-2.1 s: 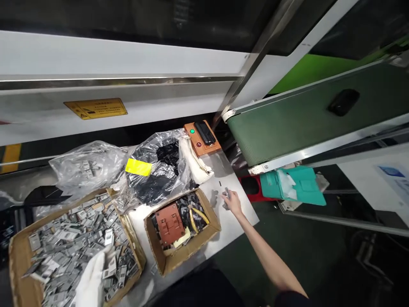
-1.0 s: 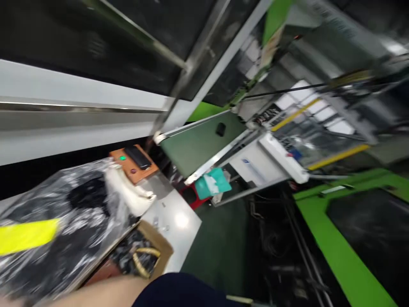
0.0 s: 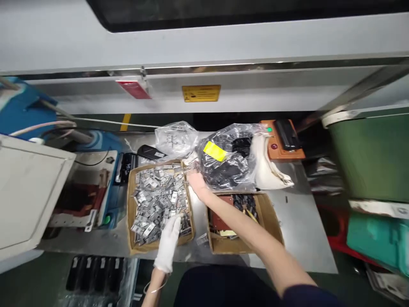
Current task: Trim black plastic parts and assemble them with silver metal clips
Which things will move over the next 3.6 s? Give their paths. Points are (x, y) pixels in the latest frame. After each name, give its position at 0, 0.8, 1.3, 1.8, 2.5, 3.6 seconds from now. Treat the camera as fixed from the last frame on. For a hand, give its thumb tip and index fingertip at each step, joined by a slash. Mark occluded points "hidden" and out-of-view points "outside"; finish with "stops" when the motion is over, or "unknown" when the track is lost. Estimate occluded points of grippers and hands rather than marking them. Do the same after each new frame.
left hand: (177, 217)/(181, 215) (237, 254)/(230, 258) (242, 242)/(239, 254) unknown
right hand: (178, 177)/(180, 174) (238, 251)/(232, 249) (244, 241)/(240, 244) (232, 211)/(231, 215) (229, 209)/(228, 211) (224, 214)/(215, 210)

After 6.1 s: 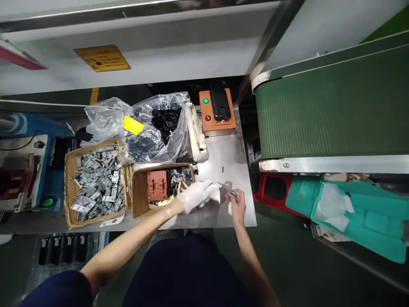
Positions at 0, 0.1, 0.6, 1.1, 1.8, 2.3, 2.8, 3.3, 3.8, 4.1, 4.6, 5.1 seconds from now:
silver metal clip: hidden hidden hidden hidden (156, 196) hidden hidden hidden hidden hidden (141, 202) (86, 239)
silver metal clip: (232, 194) (235, 200) (154, 190) (147, 198) (136, 211) hidden hidden hidden hidden hidden (116, 195) (7, 210)
right hand: (231, 195)/(232, 192) (230, 199)/(231, 195) (160, 192)/(157, 184) (132, 195)/(136, 205) (145, 192)/(134, 205) (164, 184)/(167, 182) (154, 183)/(159, 182) (159, 180)/(158, 182) (157, 186)/(159, 181) (157, 182)/(161, 179) (128, 190)/(129, 186) (32, 205)/(42, 190)

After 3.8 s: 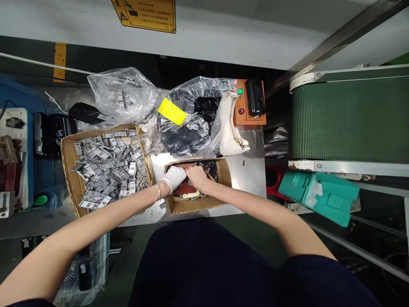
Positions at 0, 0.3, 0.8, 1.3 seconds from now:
silver metal clip: hidden hidden (178, 206) (131, 272)
silver metal clip: hidden hidden (198, 202) (143, 248)
right hand: (188, 181)/(188, 176) (186, 176)/(189, 173) (202, 196)/(197, 191) (144, 238)/(133, 213)

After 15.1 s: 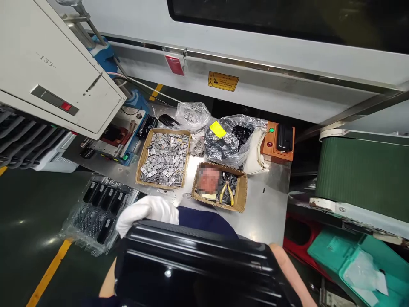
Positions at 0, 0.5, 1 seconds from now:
glossy black plastic housing: hidden (177, 257) (213, 247)

